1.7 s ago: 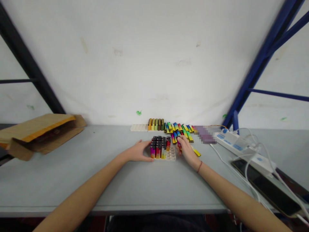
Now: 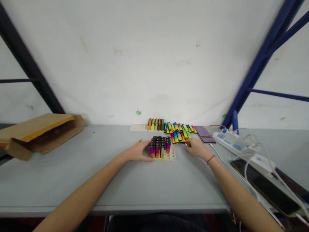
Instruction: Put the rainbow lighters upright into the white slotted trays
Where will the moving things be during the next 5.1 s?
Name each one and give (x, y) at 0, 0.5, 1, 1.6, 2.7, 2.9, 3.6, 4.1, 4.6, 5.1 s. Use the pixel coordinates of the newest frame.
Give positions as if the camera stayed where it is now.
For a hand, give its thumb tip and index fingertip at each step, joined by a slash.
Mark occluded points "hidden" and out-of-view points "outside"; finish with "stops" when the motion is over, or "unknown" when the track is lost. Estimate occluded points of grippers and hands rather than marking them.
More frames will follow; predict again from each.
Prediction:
white and yellow lighter: (189, 145) (182, 146) (184, 145) (186, 146) (179, 146) (174, 147) (170, 150) (165, 149) stops
magenta rainbow lighter: (173, 139) (173, 139) (173, 139) (173, 139) (173, 139) (173, 139) (173, 139) (173, 139) (173, 142) (177, 149)
right hand: (186, 146)/(187, 148) (178, 137)/(178, 142) (183, 136)/(182, 144) (184, 137)/(185, 144) (176, 140)/(178, 144) (173, 144)/(174, 146) (170, 149)/(168, 145) (176, 143)/(170, 139) (173, 148)/(173, 147) (179, 152)/(179, 151)

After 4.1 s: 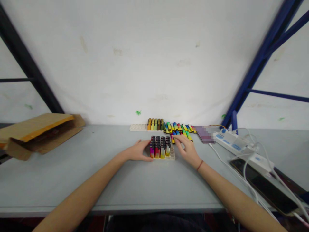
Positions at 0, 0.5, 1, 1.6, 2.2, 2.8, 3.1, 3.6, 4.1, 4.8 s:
magenta rainbow lighter: (173, 139) (172, 142) (177, 149) (180, 149) (181, 148) (181, 147) (181, 147) (182, 148) (176, 145) (165, 150)
right hand: (175, 142)/(170, 139) (172, 148)/(172, 146) (179, 152)/(179, 151) (174, 141)/(176, 147) (178, 142)/(179, 148) (178, 141)/(178, 146) (178, 141)/(179, 145) (179, 141)/(180, 145) (174, 141)/(171, 142) (168, 149)/(165, 141)

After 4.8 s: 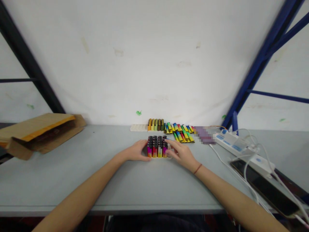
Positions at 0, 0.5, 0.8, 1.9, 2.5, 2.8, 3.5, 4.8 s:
blue rainbow lighter: (171, 143) (171, 144) (174, 147) (181, 148) (182, 147) (181, 147) (178, 146) (169, 141)
right hand: (168, 150)/(165, 142) (173, 147)/(173, 148) (176, 150)/(174, 148) (177, 142)/(179, 147) (179, 141)/(181, 146) (179, 140)/(180, 146) (175, 139)/(174, 139) (175, 144)/(175, 143)

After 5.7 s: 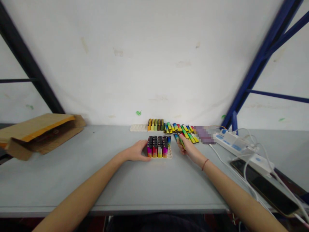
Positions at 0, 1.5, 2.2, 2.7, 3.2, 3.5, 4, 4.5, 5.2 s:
green rainbow lighter: (182, 145) (184, 145) (182, 148) (177, 146) (171, 144) stops
blue rainbow lighter: (177, 138) (177, 138) (177, 138) (177, 138) (177, 139) (177, 140) (176, 141) (178, 140) (180, 144)

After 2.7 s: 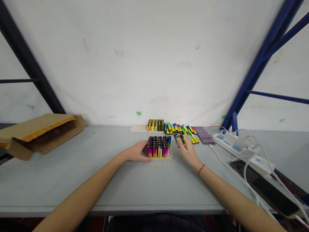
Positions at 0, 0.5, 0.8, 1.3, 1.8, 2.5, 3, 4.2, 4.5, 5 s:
green rainbow lighter: (177, 146) (171, 144) stops
blue rainbow lighter: (176, 138) (176, 139) (176, 140) (176, 141) (179, 141) (180, 144) hidden (180, 139) stops

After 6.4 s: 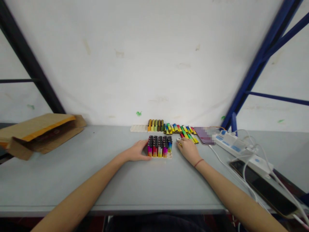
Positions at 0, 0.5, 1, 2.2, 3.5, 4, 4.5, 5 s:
white and yellow lighter: (180, 142) (181, 144) (185, 145) (186, 146) (170, 144) stops
left hand: (150, 159)/(152, 142) (152, 152)/(151, 136) stops
right hand: (178, 143)/(179, 144) (178, 144)/(177, 144) (182, 137)/(182, 146) (183, 138)/(184, 148) (172, 143)/(168, 138) (182, 142)/(182, 140) (187, 143)/(186, 142) (184, 140)/(183, 139)

